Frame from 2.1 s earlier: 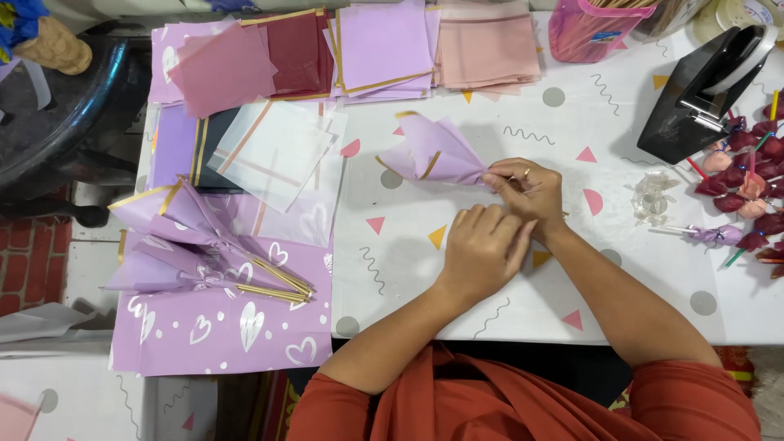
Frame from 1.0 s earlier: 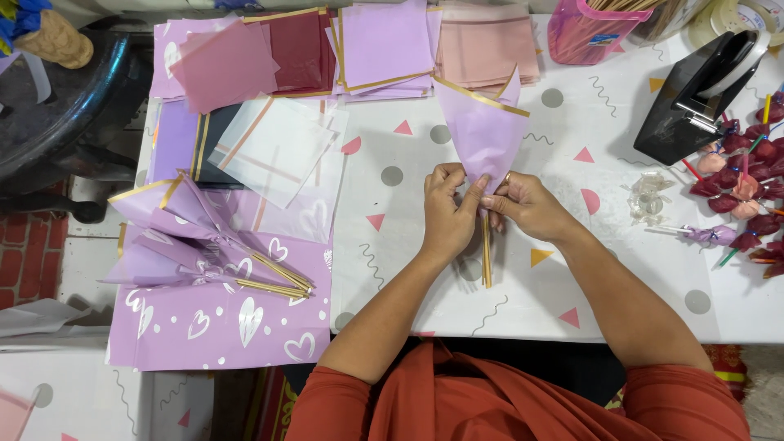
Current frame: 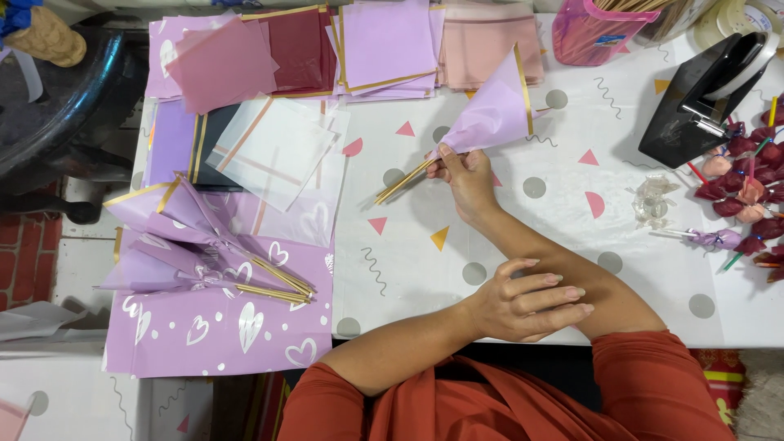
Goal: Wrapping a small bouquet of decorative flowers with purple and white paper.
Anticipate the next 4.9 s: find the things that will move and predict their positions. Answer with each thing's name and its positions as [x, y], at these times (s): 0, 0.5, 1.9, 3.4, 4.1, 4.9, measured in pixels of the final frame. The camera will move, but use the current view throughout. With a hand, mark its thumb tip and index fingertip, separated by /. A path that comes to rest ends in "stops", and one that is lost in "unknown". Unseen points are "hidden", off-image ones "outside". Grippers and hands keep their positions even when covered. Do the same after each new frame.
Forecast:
small bouquet in lilac gold-edged paper: [478, 126] [475, 123] [532, 96] [535, 101] [535, 104] [540, 107]
left hand: [575, 303]/[592, 312] [578, 311]/[593, 312] [566, 298]/[583, 292] [567, 303]/[582, 302] stops
right hand: [442, 146]/[440, 149] [436, 146]/[438, 149] [498, 120]/[504, 124] [494, 122]/[502, 126] stops

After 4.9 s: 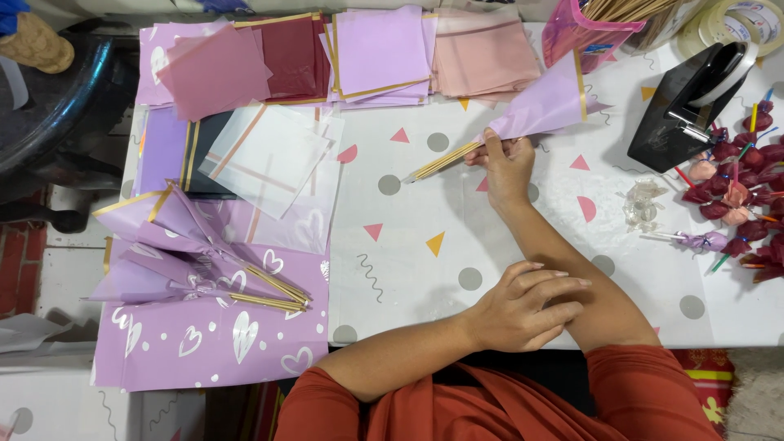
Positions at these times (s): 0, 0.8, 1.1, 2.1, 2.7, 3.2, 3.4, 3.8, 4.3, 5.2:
small bouquet in lilac gold-edged paper: [532, 113] [539, 105] [558, 100] [619, 156] [607, 153] [611, 150] [625, 147] [610, 149] [600, 149] [599, 145]
left hand: [568, 311]/[577, 310] [564, 307]/[575, 308] [562, 305]/[572, 304] [437, 166]/[440, 157] [415, 164]/[420, 157] stops
right hand: [490, 132]/[494, 136] [497, 127]/[505, 130] [514, 121]/[522, 126] [565, 161]/[566, 163] [552, 160]/[549, 164] [561, 156]/[556, 162] [573, 153]/[570, 158] [560, 154]/[556, 159] [550, 155]/[546, 162] [548, 151]/[545, 157]

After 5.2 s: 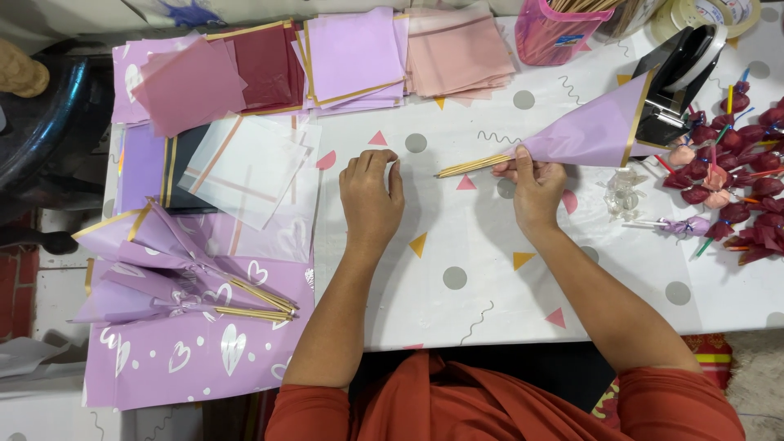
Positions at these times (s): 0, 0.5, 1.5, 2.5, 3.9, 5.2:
small bouquet in lilac gold-edged paper: [571, 138] [592, 137] [604, 142] [603, 143] [583, 135] [428, 216]
left hand: [390, 167]/[395, 160] [391, 168]/[395, 162] [394, 171]/[398, 164] [461, 125]/[466, 112] [420, 170]/[423, 160] [371, 219]/[352, 161]
right hand: [521, 146]/[518, 153] [544, 141]/[545, 146] [553, 145]/[558, 149] [551, 146]/[547, 149] [526, 163]/[520, 167] [476, 217]/[461, 212]

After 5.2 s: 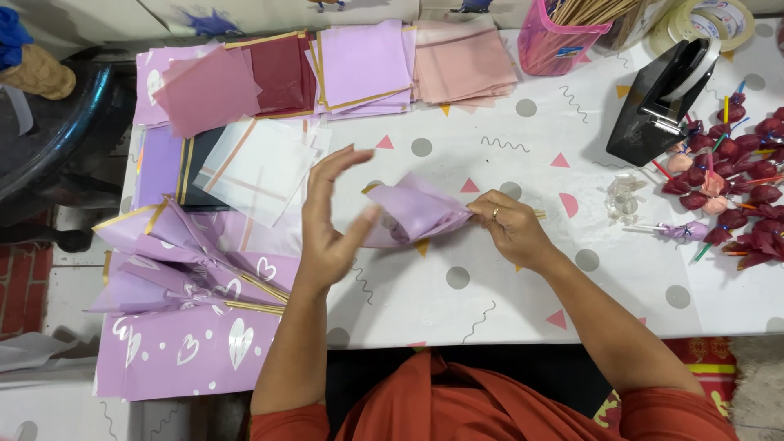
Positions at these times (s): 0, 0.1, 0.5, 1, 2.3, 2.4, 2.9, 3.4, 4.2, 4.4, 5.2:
small bouquet in lilac gold-edged paper: [432, 213] [428, 222] [429, 230] [429, 229] [430, 230] [430, 230] [429, 228] [427, 229] [420, 231] [421, 232] [421, 225]
left hand: [380, 207]/[363, 153] [442, 250]/[435, 193] [436, 237]/[437, 225] [437, 234]/[438, 234] [435, 237]/[452, 209] [434, 235]/[451, 204] [436, 230]/[441, 202] [435, 227]/[435, 200] [414, 211]/[412, 216] [411, 244]/[399, 235] [350, 205]/[348, 194]
right hand: [479, 214]/[464, 210] [469, 220]/[457, 215] [458, 224]/[450, 226] [455, 228]/[450, 223] [446, 225]/[449, 232] [448, 222]/[449, 229] [449, 236]/[446, 230] [448, 234]/[443, 227] [448, 228]/[445, 229] [451, 229]/[444, 228] [463, 218]/[454, 217]

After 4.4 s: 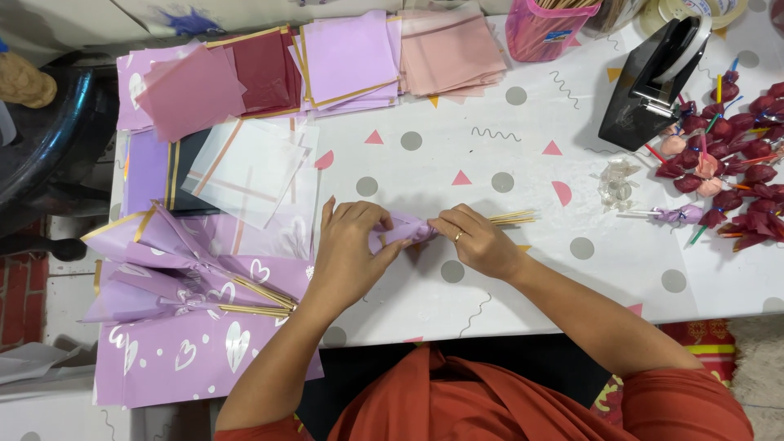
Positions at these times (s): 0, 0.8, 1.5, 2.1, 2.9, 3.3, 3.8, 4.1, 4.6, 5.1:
small bouquet in lilac gold-edged paper: [412, 229] [412, 222] [435, 197] [416, 217] [418, 218] [414, 226] [411, 234] [408, 240] stops
left hand: [401, 242]/[390, 233] [336, 206]/[335, 195] [330, 208]/[345, 208] [428, 223]/[433, 211] [427, 226]/[435, 217] [416, 232]/[426, 224] [414, 242]/[424, 233] [411, 248]/[424, 238] [412, 249]/[424, 238] [406, 241]/[421, 243]
right hand: [442, 224]/[435, 224] [454, 213]/[445, 213] [475, 195]/[471, 193] [447, 212]/[446, 216] [447, 224]/[446, 214] [492, 230]/[496, 211] [540, 243]/[542, 235] [591, 222]/[603, 214] [608, 193]/[610, 192] [629, 171]/[646, 151]

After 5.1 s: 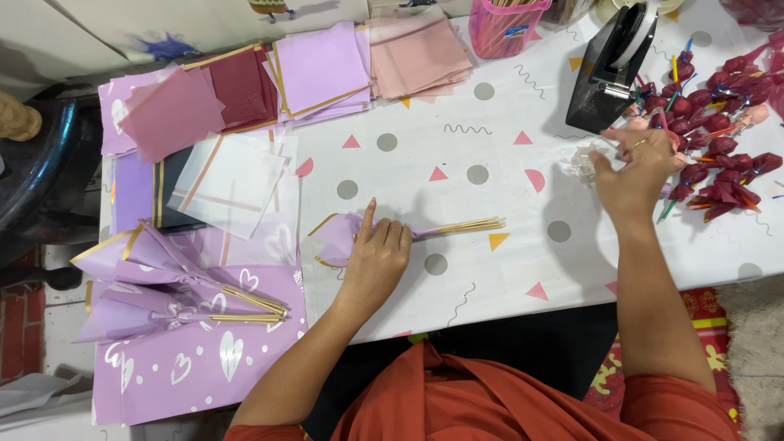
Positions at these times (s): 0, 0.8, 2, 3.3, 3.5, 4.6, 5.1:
right hand: [594, 151]/[606, 131] [633, 74]/[636, 87] [501, 143]/[500, 150] [485, 164]/[503, 168] [509, 120]/[519, 122] outside [562, 46]/[572, 56]

